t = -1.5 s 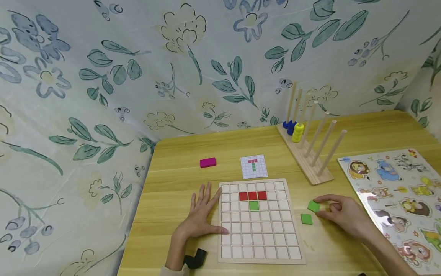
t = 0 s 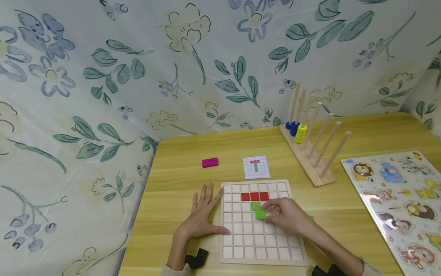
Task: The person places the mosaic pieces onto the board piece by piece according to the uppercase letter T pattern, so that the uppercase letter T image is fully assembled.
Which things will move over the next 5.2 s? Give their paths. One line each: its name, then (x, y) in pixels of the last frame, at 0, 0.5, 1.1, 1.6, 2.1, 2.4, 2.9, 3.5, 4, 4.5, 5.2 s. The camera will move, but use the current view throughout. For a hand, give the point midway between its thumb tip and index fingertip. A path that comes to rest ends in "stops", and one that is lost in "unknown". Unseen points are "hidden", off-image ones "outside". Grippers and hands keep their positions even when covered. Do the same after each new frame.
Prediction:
green square mosaic tile: (311, 219) (311, 219) (311, 219) (311, 219) (311, 219) (311, 219) (311, 219) (311, 219) (309, 220) (305, 211) (264, 226)
right hand: (266, 216) (263, 219) (263, 219) (263, 219) (263, 218) (278, 213) (319, 215) (315, 221) (315, 223) (310, 213) (270, 230)

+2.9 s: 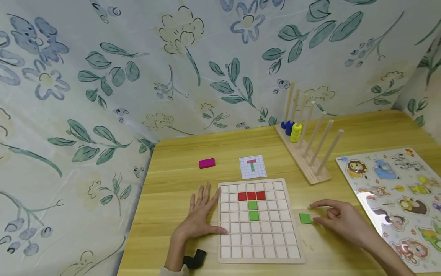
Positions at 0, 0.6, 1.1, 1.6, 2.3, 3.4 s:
green square mosaic tile: (305, 219) (305, 219) (305, 218) (300, 209) (261, 225) (255, 227)
right hand: (314, 213) (311, 219) (311, 220) (305, 211) (266, 228) (261, 230)

